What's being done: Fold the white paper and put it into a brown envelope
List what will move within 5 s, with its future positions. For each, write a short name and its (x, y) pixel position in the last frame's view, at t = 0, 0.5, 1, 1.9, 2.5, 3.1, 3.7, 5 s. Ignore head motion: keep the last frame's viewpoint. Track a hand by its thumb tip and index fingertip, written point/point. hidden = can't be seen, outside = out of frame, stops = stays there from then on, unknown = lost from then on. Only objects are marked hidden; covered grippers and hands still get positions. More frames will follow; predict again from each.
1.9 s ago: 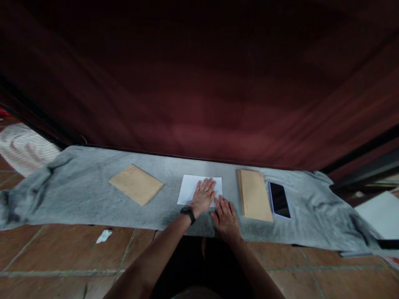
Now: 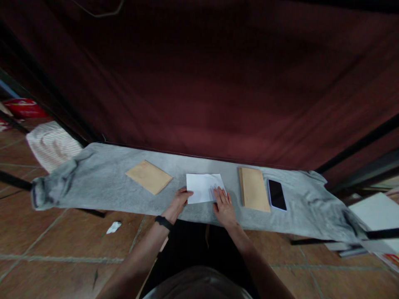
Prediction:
white sheet of paper: (205, 187) (203, 203) (205, 202) (207, 194) stops
left hand: (193, 192)/(193, 191) (206, 226)/(209, 241) (195, 207)/(201, 203) (194, 198)/(193, 204) (197, 190)/(193, 194) (199, 187)/(195, 191) stops
right hand: (216, 204)/(214, 190) (218, 220)/(207, 210) (222, 220)/(210, 210) (220, 206)/(217, 208) (221, 200)/(221, 200) (223, 198)/(223, 201) (222, 197)/(222, 192) (221, 199)/(221, 193)

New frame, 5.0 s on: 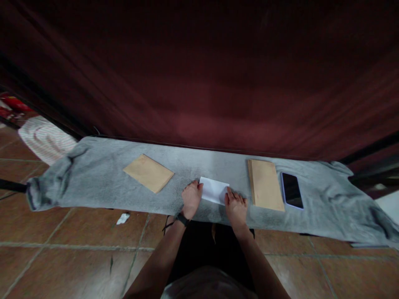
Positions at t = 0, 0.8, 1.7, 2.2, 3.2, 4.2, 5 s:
left hand: (201, 186)/(198, 187) (213, 186)/(211, 183) (222, 194)/(211, 180) (220, 194)/(212, 180) (225, 215)/(222, 198) (225, 220)/(225, 200) (224, 221)/(225, 200)
right hand: (228, 196)/(228, 189) (228, 195)/(228, 189) (226, 193)/(224, 186) (223, 198)/(221, 186) (223, 199)/(222, 186) (229, 203)/(229, 204) (229, 203)/(230, 201)

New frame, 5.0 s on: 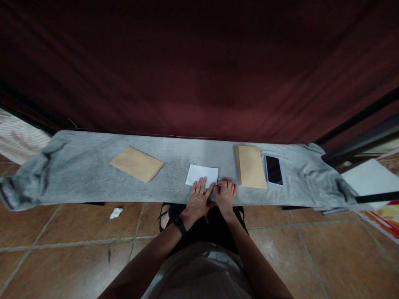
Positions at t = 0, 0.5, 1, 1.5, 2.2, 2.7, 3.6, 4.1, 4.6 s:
white sheet of paper: (202, 175) (201, 176) (201, 177) (202, 177) (214, 168) (204, 177) stops
left hand: (214, 202)/(214, 184) (215, 206)/(216, 187) (196, 192)/(191, 181) (193, 180)/(192, 177) (205, 179)/(200, 173) (196, 184)/(192, 170) (206, 185)/(201, 173) (200, 184)/(196, 172) (199, 184)/(198, 173)
right hand: (218, 186)/(218, 185) (216, 180)/(212, 174) (215, 180)/(214, 171) (215, 180)/(214, 171) (219, 174)/(212, 172) (217, 184)/(214, 175) (209, 185)/(207, 174) (215, 182)/(215, 172) (203, 188)/(203, 177)

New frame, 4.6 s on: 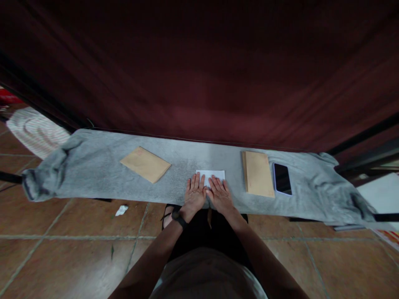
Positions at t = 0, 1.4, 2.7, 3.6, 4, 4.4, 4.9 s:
white sheet of paper: (209, 179) (210, 180) (211, 178) (216, 176) (217, 186) (218, 184) (206, 179)
left hand: (205, 188)/(204, 176) (211, 203)/(213, 189) (198, 186)/(197, 175) (202, 182)/(201, 183) (201, 194)/(205, 196) (202, 194)/(208, 190) (207, 187)/(202, 185)
right hand: (208, 192)/(208, 181) (213, 199)/(212, 186) (220, 195)/(220, 183) (228, 185)/(229, 176) (231, 189)/(231, 188) (230, 181)/(230, 178) (223, 182)/(220, 171)

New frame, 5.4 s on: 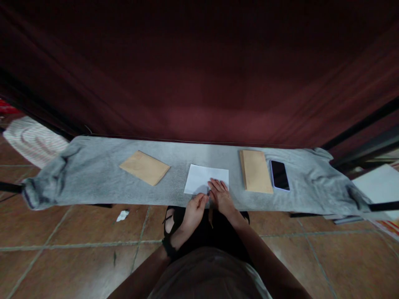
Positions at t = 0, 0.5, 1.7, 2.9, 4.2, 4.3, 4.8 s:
white sheet of paper: (206, 180) (208, 179) (207, 180) (206, 182) (206, 171) (207, 164) (209, 188)
left hand: (208, 198)/(210, 200) (211, 183)/(214, 175) (204, 199)/(209, 188) (199, 188)/(200, 177) (192, 171)/(191, 174) (192, 172)/(193, 171) (203, 210)/(208, 206)
right hand: (211, 193)/(207, 184) (211, 195)/(206, 188) (210, 179)/(210, 170) (208, 193)/(208, 182) (222, 194)/(223, 182) (226, 190)/(231, 178) (229, 207)/(215, 197)

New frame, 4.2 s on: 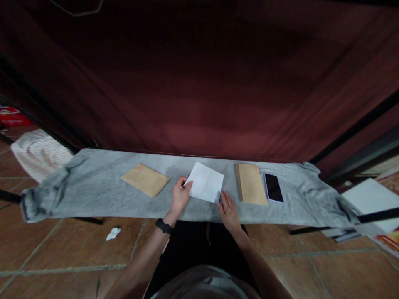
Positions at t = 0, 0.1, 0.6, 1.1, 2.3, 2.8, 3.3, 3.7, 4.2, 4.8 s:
white sheet of paper: (205, 182) (206, 175) (207, 199) (207, 193) (206, 191) stops
left hand: (191, 182)/(191, 184) (192, 181)/(193, 181) (201, 221)/(206, 217) (197, 207)/(198, 206) (193, 194)/(192, 196) (195, 192)/(192, 194) (204, 196)/(205, 187) (209, 203)/(206, 191) (206, 204)/(208, 193) (209, 210)/(210, 198)
right hand: (220, 205)/(221, 193) (224, 201)/(228, 189) (227, 219)/(213, 208) (221, 206)/(219, 204) (217, 190)/(222, 189) (217, 190)/(217, 182) (211, 197)/(209, 188) (213, 198)/(212, 188) (209, 204)/(207, 193) (212, 210)/(209, 199)

